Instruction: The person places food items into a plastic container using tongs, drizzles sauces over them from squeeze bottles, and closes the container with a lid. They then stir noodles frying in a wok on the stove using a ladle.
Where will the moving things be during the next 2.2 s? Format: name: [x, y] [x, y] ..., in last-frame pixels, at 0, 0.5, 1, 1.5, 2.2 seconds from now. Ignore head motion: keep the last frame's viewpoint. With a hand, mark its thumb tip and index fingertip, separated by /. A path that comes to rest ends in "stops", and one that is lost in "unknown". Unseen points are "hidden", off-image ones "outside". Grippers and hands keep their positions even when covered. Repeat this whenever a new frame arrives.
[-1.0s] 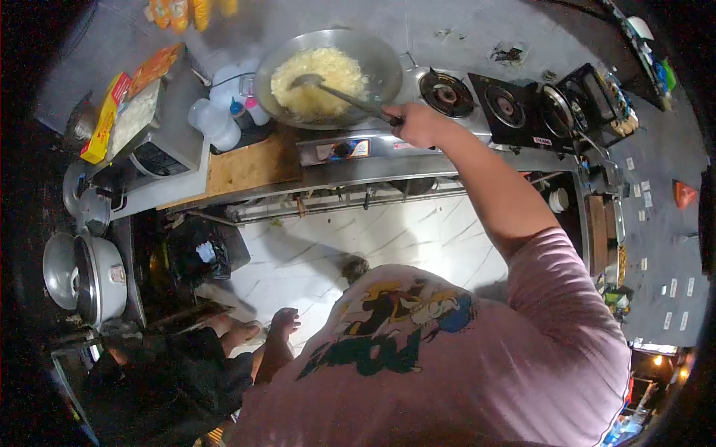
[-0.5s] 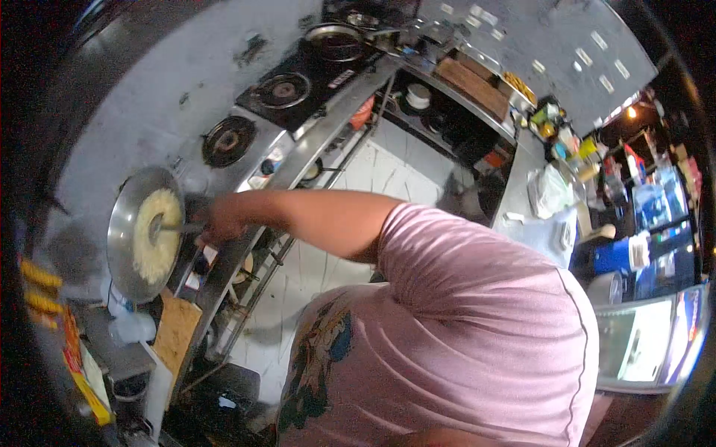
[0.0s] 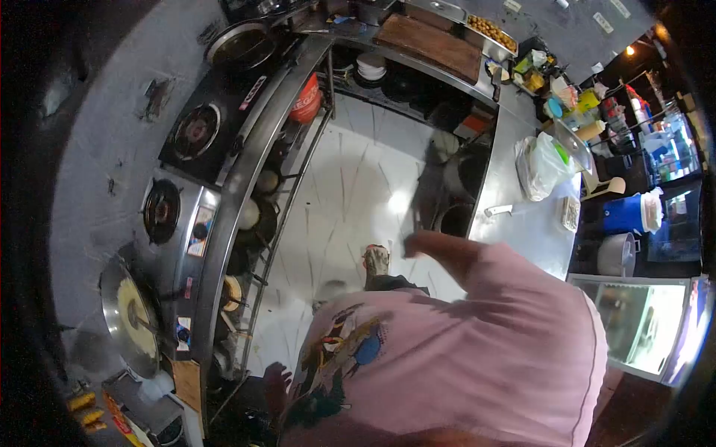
left hand: [285, 362]/[283, 358] [281, 261]/[281, 258] [287, 210]/[286, 215] [345, 70]/[342, 70] [366, 59]/[362, 62]
right hand: [402, 253]/[407, 250] [449, 264]/[441, 259] [437, 164]/[436, 162] [449, 99]/[448, 98] [436, 12]/[433, 1]

